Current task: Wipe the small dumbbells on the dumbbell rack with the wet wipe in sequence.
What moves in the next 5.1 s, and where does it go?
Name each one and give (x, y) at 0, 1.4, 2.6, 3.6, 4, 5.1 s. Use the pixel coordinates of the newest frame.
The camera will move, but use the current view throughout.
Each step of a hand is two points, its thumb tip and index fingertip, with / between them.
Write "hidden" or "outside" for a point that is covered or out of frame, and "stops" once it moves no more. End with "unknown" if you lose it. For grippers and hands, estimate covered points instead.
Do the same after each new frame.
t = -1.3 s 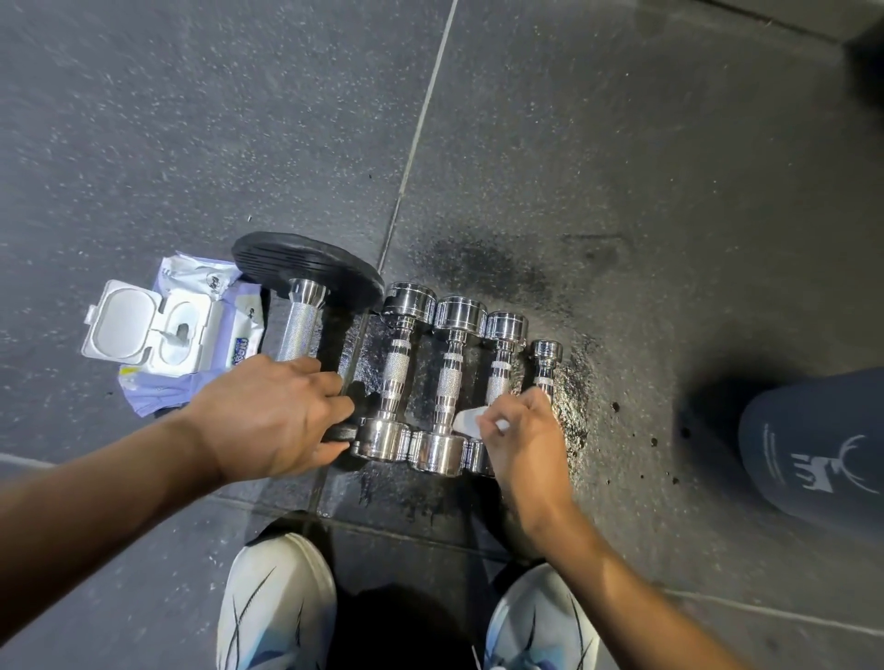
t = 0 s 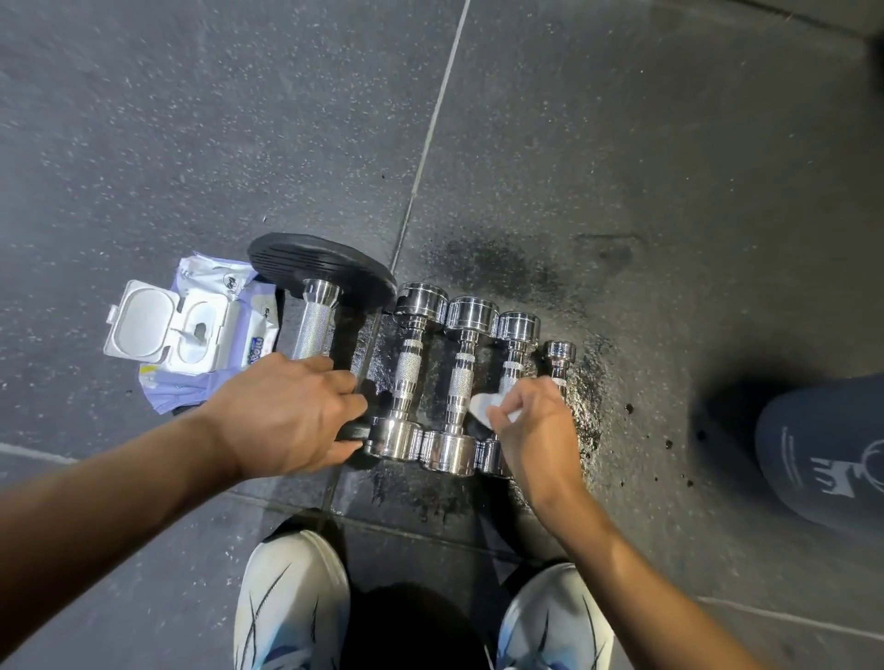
white wet wipe: (488, 407) (501, 359) (482, 425) (496, 359) (483, 422) (505, 369)
right hand: (498, 408)/(505, 420) (500, 391)/(507, 366) (495, 453)/(489, 430) (499, 395)/(505, 366) (491, 449)/(492, 438) (483, 421)/(502, 384)

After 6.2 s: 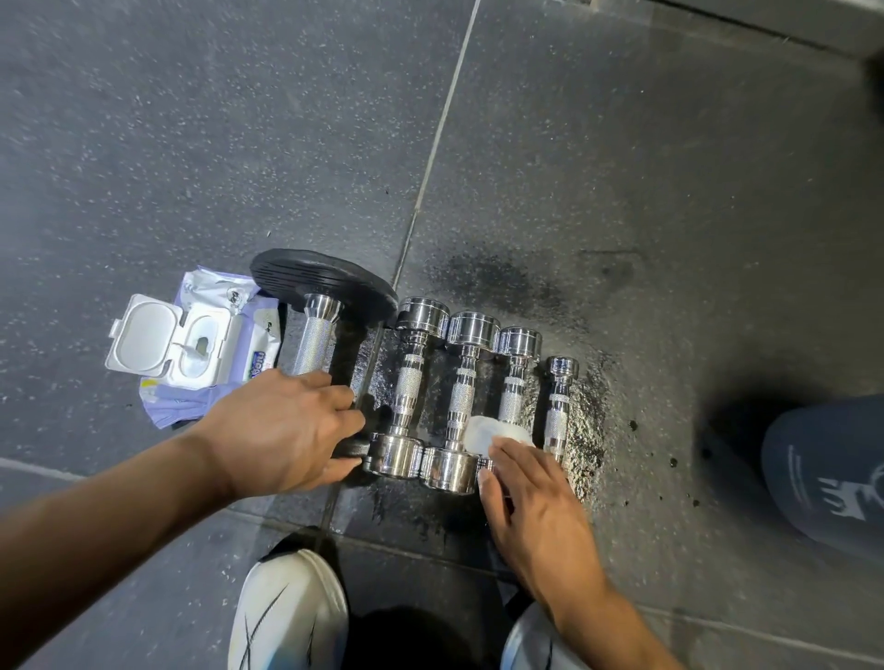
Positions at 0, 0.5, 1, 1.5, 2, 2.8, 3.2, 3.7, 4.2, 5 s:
white wet wipe: (495, 435) (490, 449) (546, 426) (552, 424) (558, 417) (514, 410) (501, 384) (501, 396) (506, 401) (509, 411)
smallest chrome dumbbell: (557, 420) (557, 420) (557, 420) (565, 428) (576, 430) (578, 417) stops
left hand: (350, 472)/(334, 440) (350, 471)/(332, 440) (359, 469)/(334, 440) (363, 468)/(340, 438) (376, 466)/(348, 433) (376, 461)/(350, 428) (375, 462)/(347, 430) (370, 463)/(334, 437) stops
right hand: (488, 476)/(491, 460) (513, 451)/(509, 462) (539, 422)/(559, 413) (545, 419)/(578, 397) (542, 420)/(574, 411) (521, 435)/(513, 415) (516, 418)/(502, 409) (513, 393)/(500, 382) (519, 393)/(498, 375) (535, 419)/(531, 435)

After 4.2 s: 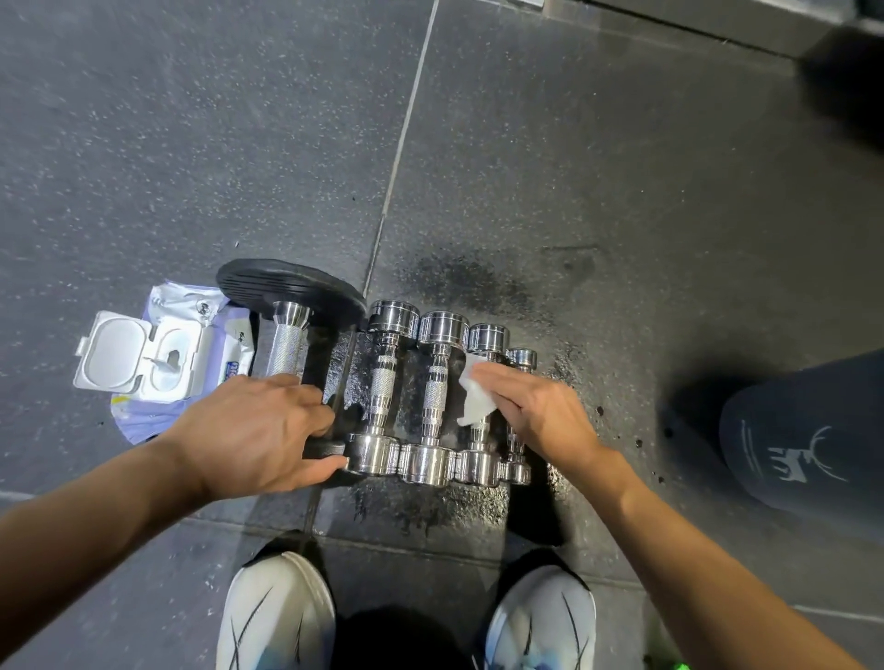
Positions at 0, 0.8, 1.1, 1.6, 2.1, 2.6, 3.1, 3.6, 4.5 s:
white wet wipe: (477, 394) (481, 404) (471, 423) (474, 423) (477, 411) (469, 414) (466, 404) (468, 404) (467, 426)
right hand: (488, 386)/(468, 370) (506, 409)/(502, 425) (489, 420)/(481, 404) (490, 419)/(481, 405) (491, 414)/(489, 423) (472, 407)/(497, 418) (469, 398)/(496, 411) (467, 399)/(489, 415) (469, 424)/(491, 413)

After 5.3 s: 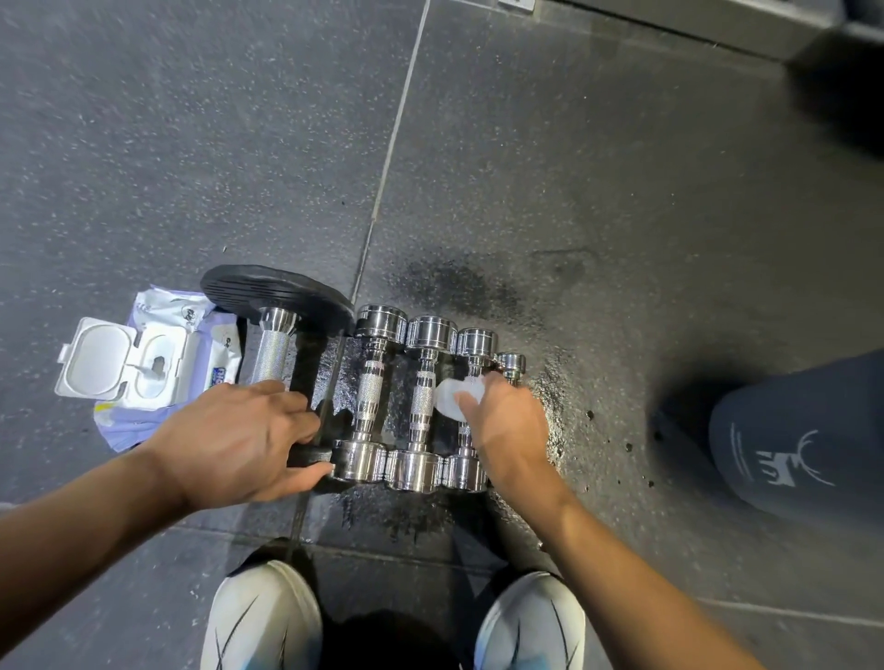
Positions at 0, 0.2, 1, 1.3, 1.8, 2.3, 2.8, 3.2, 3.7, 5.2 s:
white wet wipe: (459, 398) (453, 432) (458, 410) (461, 376) (459, 400) (456, 430) (459, 403) (459, 389) (458, 435) (473, 436)
right hand: (467, 387)/(490, 384) (459, 421)/(483, 417) (461, 402)/(483, 408) (465, 367)/(490, 383) (458, 390)/(486, 411) (457, 425)/(481, 435) (461, 401)/(485, 410) (456, 375)/(484, 400) (460, 430)/(480, 428) (480, 437)/(488, 449)

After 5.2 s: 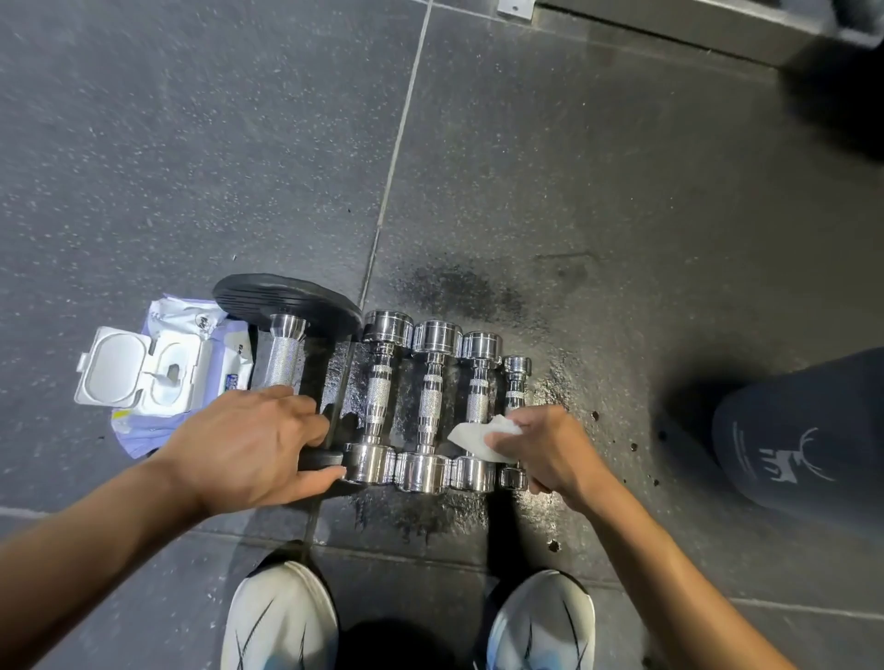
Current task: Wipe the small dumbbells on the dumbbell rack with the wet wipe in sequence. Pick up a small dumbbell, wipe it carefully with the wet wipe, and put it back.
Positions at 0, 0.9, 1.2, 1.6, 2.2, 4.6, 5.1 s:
white wet wipe: (482, 438) (426, 367) (419, 375) (408, 417) (416, 409) hidden hidden
smallest chrome dumbbell: (514, 419) (514, 419) (514, 419) (514, 419) (514, 419) (514, 419) (500, 398)
left hand: (345, 473)/(305, 451) (415, 360)/(416, 355) (400, 339)/(404, 357) (410, 349)/(413, 365) (412, 346)/(407, 361) unknown
right hand: (489, 438)/(497, 450) (456, 377)/(446, 357) (456, 392)/(453, 388) (440, 384)/(423, 399) (453, 367)/(449, 390) (506, 398)/(498, 413) unknown

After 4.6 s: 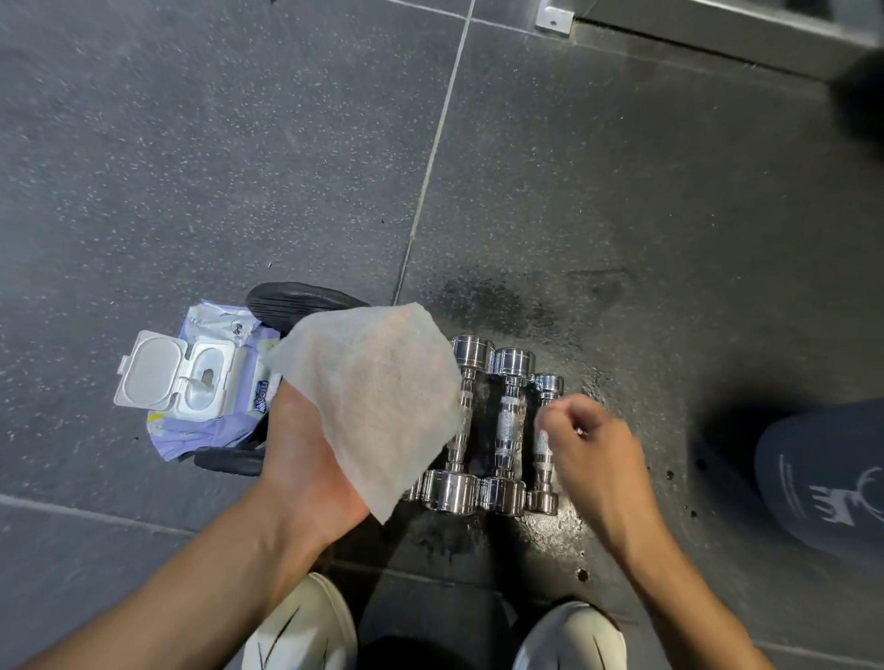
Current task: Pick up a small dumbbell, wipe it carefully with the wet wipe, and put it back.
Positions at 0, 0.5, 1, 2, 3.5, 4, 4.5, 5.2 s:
smallest chrome dumbbell: (544, 443) (536, 423) (527, 401) hidden hidden hidden hidden hidden

